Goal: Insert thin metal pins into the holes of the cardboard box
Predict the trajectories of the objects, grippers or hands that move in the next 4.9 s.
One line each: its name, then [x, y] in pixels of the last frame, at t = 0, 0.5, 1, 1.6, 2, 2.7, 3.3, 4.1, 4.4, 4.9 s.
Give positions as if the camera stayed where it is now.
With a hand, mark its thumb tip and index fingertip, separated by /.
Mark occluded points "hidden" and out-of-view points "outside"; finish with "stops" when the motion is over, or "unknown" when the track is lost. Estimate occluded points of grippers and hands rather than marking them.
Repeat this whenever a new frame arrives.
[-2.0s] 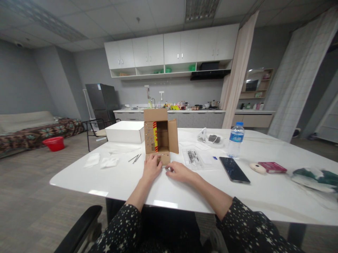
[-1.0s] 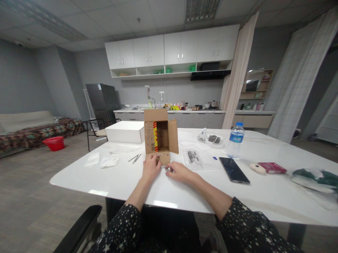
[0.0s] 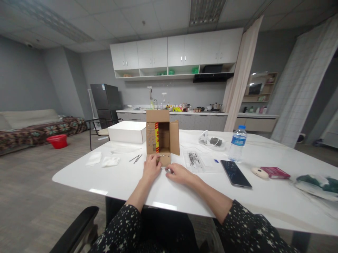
left hand: [159, 162]/[161, 157] [159, 162]/[160, 158] [160, 163]/[161, 163] [161, 164]/[161, 165] [157, 159]/[157, 158] [157, 156]/[158, 156] [157, 156]/[158, 156] [157, 154]/[157, 154] [158, 154]/[157, 154] [162, 161]/[164, 161]

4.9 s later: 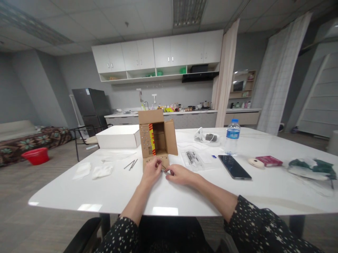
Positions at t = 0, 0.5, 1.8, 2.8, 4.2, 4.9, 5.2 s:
left hand: [160, 163]/[162, 163] [162, 169]/[165, 169] [157, 162]/[157, 159] [156, 162]/[158, 159] [154, 161]/[158, 156] stops

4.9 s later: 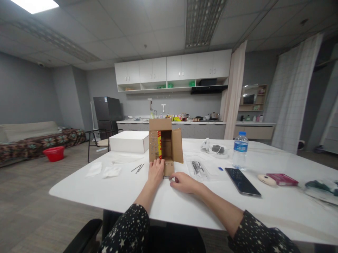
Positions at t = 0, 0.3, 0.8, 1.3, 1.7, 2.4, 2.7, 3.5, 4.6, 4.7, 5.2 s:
left hand: [160, 167]/[164, 163] [160, 166]/[163, 161] [161, 165]/[162, 164] [163, 160]/[163, 161] [168, 169]/[172, 169] [167, 173]/[168, 174] [167, 172]/[168, 173] [163, 170]/[165, 166] stops

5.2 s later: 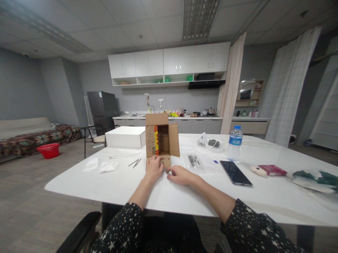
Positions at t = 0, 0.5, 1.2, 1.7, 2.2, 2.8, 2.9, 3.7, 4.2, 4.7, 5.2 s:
left hand: [162, 164]/[163, 159] [161, 163]/[163, 158] [159, 161]/[161, 158] [159, 157]/[160, 156] [163, 159]/[165, 158] [164, 167]/[165, 167] [164, 167]/[165, 168] [161, 163]/[164, 161] [162, 164]/[165, 161] [162, 163]/[164, 159] [161, 164]/[164, 158]

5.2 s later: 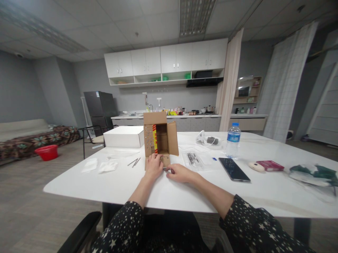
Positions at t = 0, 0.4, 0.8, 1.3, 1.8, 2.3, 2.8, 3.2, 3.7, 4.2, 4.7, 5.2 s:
left hand: [161, 162]/[163, 156] [161, 163]/[163, 158] [160, 162]/[163, 158] [161, 162]/[164, 158] [162, 162]/[164, 159] [161, 160]/[163, 157] [161, 161]/[163, 155] [161, 159]/[163, 153] [164, 163]/[168, 161] [165, 164]/[169, 164] stops

